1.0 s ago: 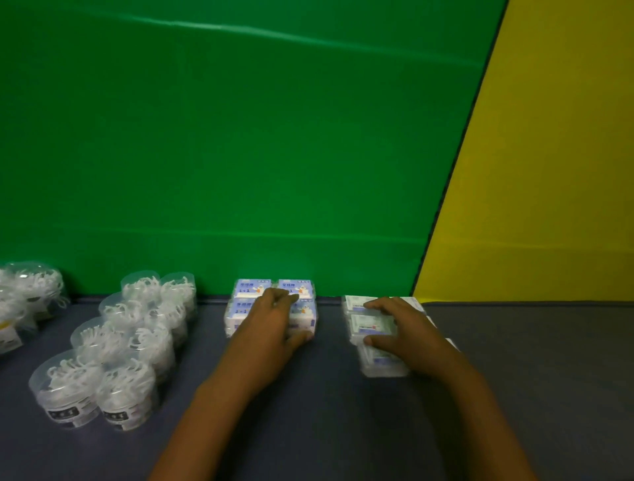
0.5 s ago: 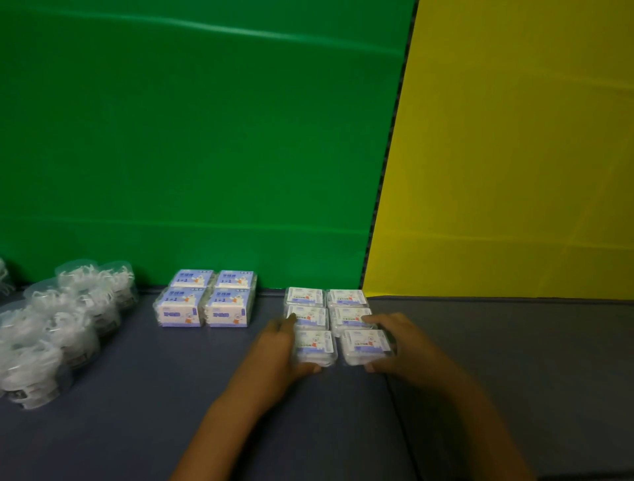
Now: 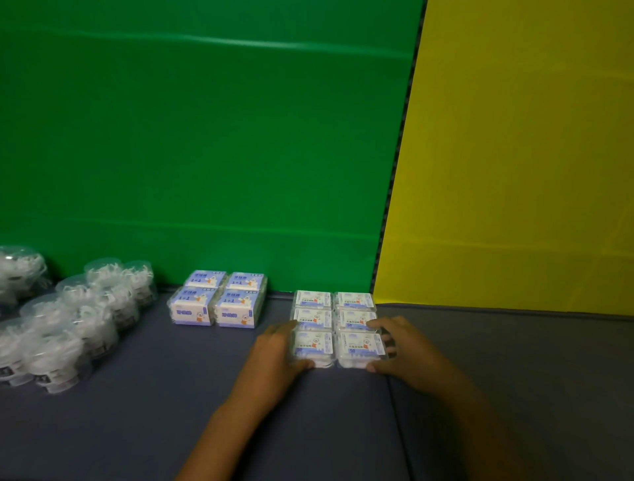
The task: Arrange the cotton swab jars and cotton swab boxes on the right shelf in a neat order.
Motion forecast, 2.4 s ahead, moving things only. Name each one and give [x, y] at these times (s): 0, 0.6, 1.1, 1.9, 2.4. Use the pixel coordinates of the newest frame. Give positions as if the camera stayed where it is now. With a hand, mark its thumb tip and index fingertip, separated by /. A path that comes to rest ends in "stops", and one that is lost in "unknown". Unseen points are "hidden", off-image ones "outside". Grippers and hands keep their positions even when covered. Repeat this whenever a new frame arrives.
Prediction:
group of six clear cotton swab boxes with white labels: [335, 327] [333, 324] [328, 321] [324, 319] [321, 320]
left hand: [316, 360]/[306, 314] [325, 360]/[302, 289] [318, 353]/[302, 285] [304, 353]/[292, 294] [289, 349]/[297, 311]
right hand: [368, 367]/[366, 322] [359, 365]/[359, 296] [352, 361]/[356, 297] [354, 362]/[354, 302] [353, 361]/[355, 311]

